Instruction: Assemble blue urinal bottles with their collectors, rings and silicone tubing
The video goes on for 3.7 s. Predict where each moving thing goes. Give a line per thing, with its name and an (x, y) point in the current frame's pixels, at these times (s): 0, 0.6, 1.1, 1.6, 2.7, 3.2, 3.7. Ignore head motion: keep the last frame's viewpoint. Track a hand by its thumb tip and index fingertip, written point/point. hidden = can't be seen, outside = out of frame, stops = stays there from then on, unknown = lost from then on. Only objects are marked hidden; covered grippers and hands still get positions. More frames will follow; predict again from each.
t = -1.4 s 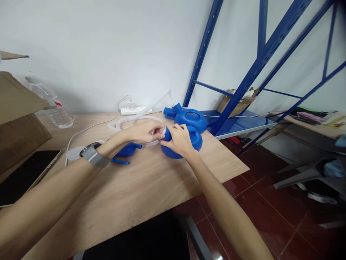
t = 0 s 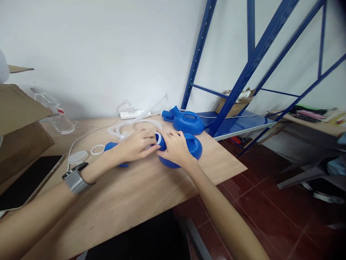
blue urinal bottle: (181, 149) (181, 157) (180, 161) (179, 164) (175, 159) (171, 156) (173, 159)
white sealing ring: (158, 138) (156, 150) (152, 152) (149, 168) (143, 164) (144, 168) (144, 168)
left hand: (159, 146)/(156, 148) (158, 157)/(151, 167) (154, 148)/(149, 164) (144, 162)/(159, 153) (147, 172)/(144, 177) (146, 175)/(149, 179) (148, 175)/(144, 184)
right hand: (155, 147)/(158, 132) (154, 159)/(154, 149) (152, 160)/(151, 151) (148, 175)/(148, 162) (140, 174)/(145, 160) (137, 167)/(141, 167) (132, 175)/(142, 170)

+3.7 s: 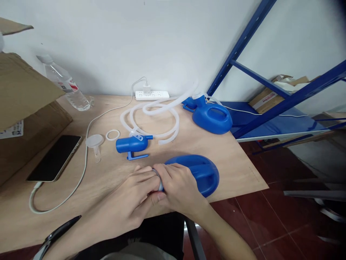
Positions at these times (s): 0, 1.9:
blue urinal bottle: (190, 176) outside
white sealing ring: (157, 181) outside
left hand: (161, 191)/(156, 201) outside
right hand: (144, 191)/(154, 175) outside

